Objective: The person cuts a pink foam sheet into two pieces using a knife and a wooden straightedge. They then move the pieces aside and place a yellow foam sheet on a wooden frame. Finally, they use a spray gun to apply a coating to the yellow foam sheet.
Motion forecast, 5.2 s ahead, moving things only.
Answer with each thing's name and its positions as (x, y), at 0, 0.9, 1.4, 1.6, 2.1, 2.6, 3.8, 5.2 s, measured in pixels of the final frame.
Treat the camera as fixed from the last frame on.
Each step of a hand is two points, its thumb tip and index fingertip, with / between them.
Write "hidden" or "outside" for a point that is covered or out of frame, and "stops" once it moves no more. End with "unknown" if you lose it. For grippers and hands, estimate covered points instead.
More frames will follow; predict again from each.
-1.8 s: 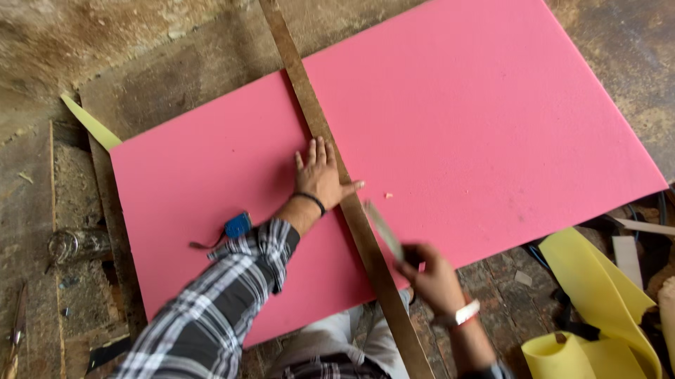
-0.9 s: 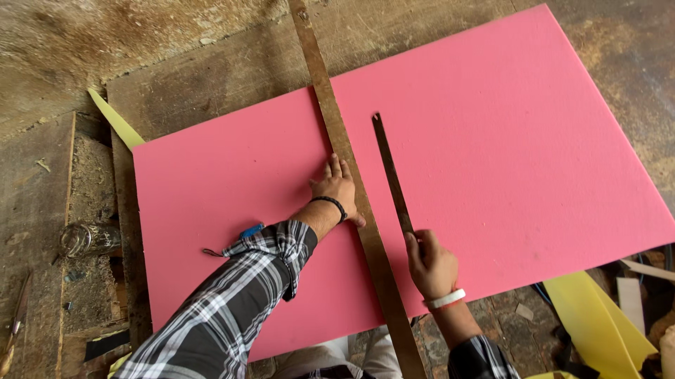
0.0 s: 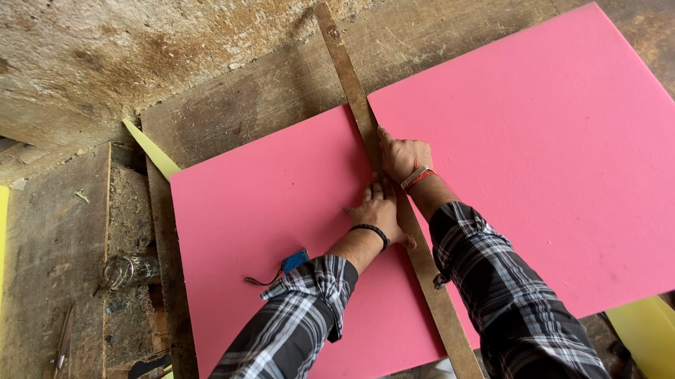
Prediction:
long metal knife blade: (373, 116) (476, 361) outside (458, 276) (387, 121) (395, 143) outside (433, 163)
wooden straightedge: (399, 200) (401, 251) (405, 256) (403, 233) (400, 199) (402, 204) (547, 130) (547, 130)
left hand: (413, 250)/(382, 176) (408, 230)/(383, 165) (407, 232)/(380, 165) (411, 238)/(384, 167) (422, 259)/(392, 181) (420, 257)/(393, 181) (424, 326)/(400, 284) (396, 206)/(371, 173)
right hand: (380, 144)/(379, 125) outside outside (484, 355)/(495, 328) (398, 155)/(397, 135) (402, 160)/(399, 146) outside (461, 218)/(463, 198)

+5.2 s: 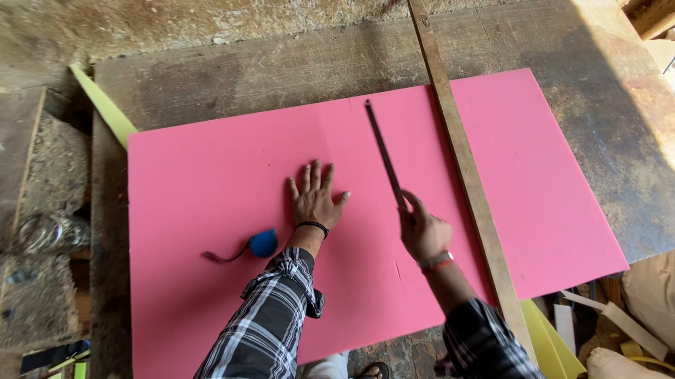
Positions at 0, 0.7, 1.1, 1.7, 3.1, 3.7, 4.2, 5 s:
long metal knife blade: (386, 160) (349, 88) (347, 91) (371, 182) (408, 338) (443, 323) (361, 123) (353, 106)
left hand: (349, 196)/(331, 165) (347, 200)/(333, 172) (343, 196)/(329, 166) (353, 254)/(337, 219) (364, 282)/(345, 249) (345, 252)/(329, 221) (328, 158)/(303, 131) (329, 152)/(302, 123)
right hand: (404, 208)/(407, 192) (364, 126)/(362, 111) (361, 132)/(360, 119) (375, 199)/(370, 182) outside/(420, 362) (446, 377)/(460, 352) (373, 172)/(379, 147) (364, 153)/(366, 131)

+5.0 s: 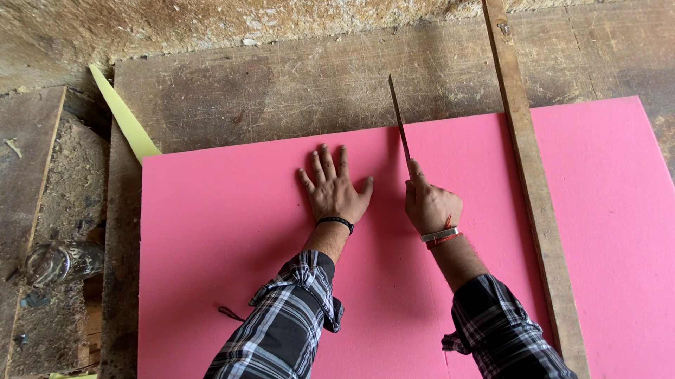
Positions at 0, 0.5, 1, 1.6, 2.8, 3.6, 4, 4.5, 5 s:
long metal knife blade: (401, 126) (398, 134) (411, 193) (441, 350) outside (400, 142) (401, 140) (408, 182) (416, 237)
left hand: (369, 180)/(339, 144) (371, 180)/(340, 144) (393, 316)/(368, 252) (395, 359)/(371, 313) (387, 321)/(363, 273) (387, 197)/(362, 156) (387, 197)/(363, 157) (394, 208)/(364, 170) (399, 301)/(375, 258)
right hand: (409, 182)/(414, 157) (411, 178)/(408, 156) (419, 217)/(414, 194) (443, 369)/(441, 344) outside (408, 202)/(413, 178) (409, 198)/(413, 175) (416, 216)/(411, 190) (424, 264)/(417, 237)

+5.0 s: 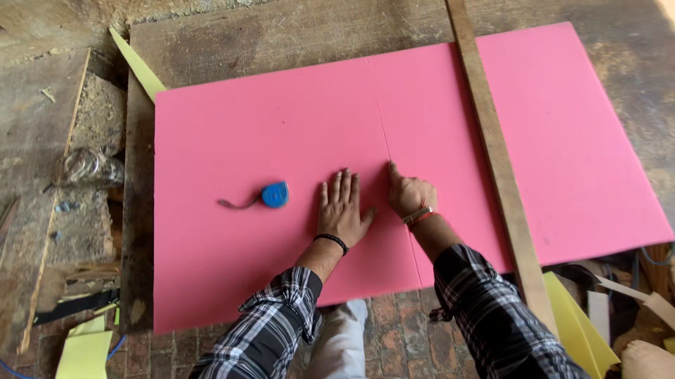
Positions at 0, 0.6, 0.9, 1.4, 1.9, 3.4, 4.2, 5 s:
long metal knife blade: (390, 160) (415, 287) (421, 332) (438, 252) (378, 88) (385, 135) (416, 268) (428, 252)
left hand: (376, 210)/(354, 173) (360, 300)/(338, 254) (348, 316)/(331, 286) (360, 234)/(350, 209) (362, 156)/(341, 124) (361, 150)/(343, 118) (381, 252)/(359, 213) (363, 210)/(340, 175)
right hand: (398, 182)/(392, 161) (420, 329)/(418, 299) (429, 377)/(429, 349) (445, 321)/(462, 295) (390, 144)/(394, 118) (389, 158)/(387, 138) (417, 291)/(414, 267) (441, 325)/(459, 295)

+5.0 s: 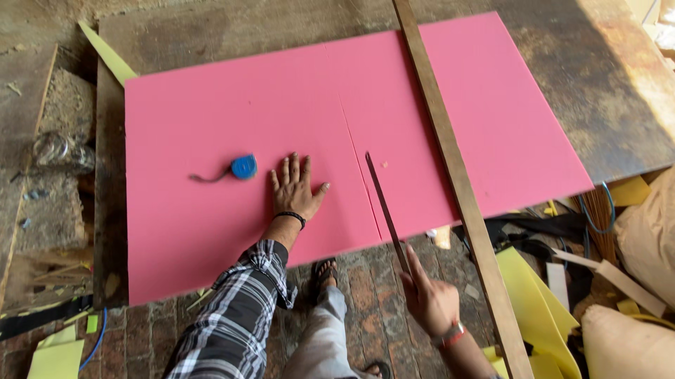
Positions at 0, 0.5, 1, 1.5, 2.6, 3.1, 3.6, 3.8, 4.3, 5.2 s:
long metal knife blade: (387, 214) (330, 53) (325, 49) (346, 119) (415, 312) (388, 217) (398, 162) (404, 152) (377, 152) (243, 142)
pink foam sheet: (343, 147) (343, 147) (343, 147) (343, 147) (213, 153) (216, 155) (215, 140) (207, 134) stops
left hand: (328, 184)/(306, 153) (326, 129)/(301, 102) (326, 134)/(302, 106) (326, 134)/(302, 104) (181, 234)/(185, 235) (301, 262)/(284, 210) (321, 227)/(307, 174) (307, 223)/(295, 179) (283, 266)/(262, 254) (276, 219)/(283, 220)
right hand: (402, 277)/(414, 248) (346, 105)/(347, 87) (342, 99)/(343, 84) (354, 141)/(350, 127) (424, 361)/(432, 333) (400, 278)/(408, 253) (408, 228)/(416, 206) (411, 213)/(419, 189) (407, 196)/(407, 195) (289, 183)/(288, 191)

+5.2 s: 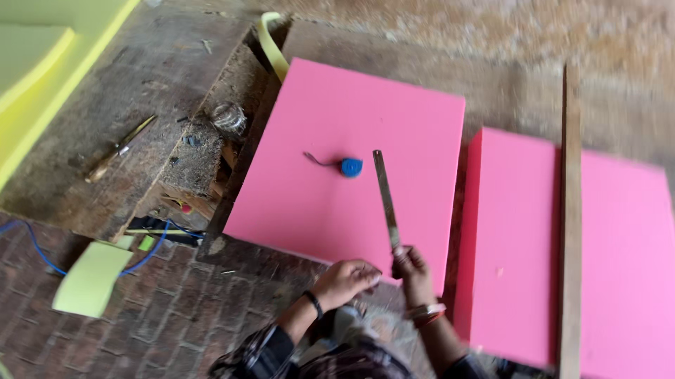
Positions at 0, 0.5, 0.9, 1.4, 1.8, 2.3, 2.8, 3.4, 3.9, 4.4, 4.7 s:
long metal knife blade: (387, 202) (225, 137) (147, 158) (137, 168) stops
wooden straightedge: (571, 232) (571, 232) (571, 232) (571, 232) (571, 232) (571, 232) (556, 299) (417, 247) (206, 184) (75, 165) (78, 160)
blue tape measure: (350, 166) (350, 166) (304, 172) (134, 157) stops
pink foam sheet: (353, 168) (353, 168) (353, 168) (353, 168) (353, 168) (348, 188) (346, 181) (358, 178) stops
left hand: (376, 277)/(377, 278) (239, 206)/(243, 208) (155, 201)/(157, 207) (125, 235)/(128, 232) (200, 229)/(203, 226) (314, 290)/(328, 255) (303, 274)/(313, 240) (295, 335)/(304, 303) (144, 358)/(169, 332) (11, 304)/(26, 300) (48, 302)/(81, 300)
right hand: (400, 249)/(394, 255) (345, 179)/(358, 150) (311, 187)/(320, 167) (168, 177)/(170, 150) (292, 234)/(304, 218) outside outside (344, 373)/(360, 372) (185, 296)/(203, 288) (74, 301)/(91, 287) (251, 301)/(255, 295)

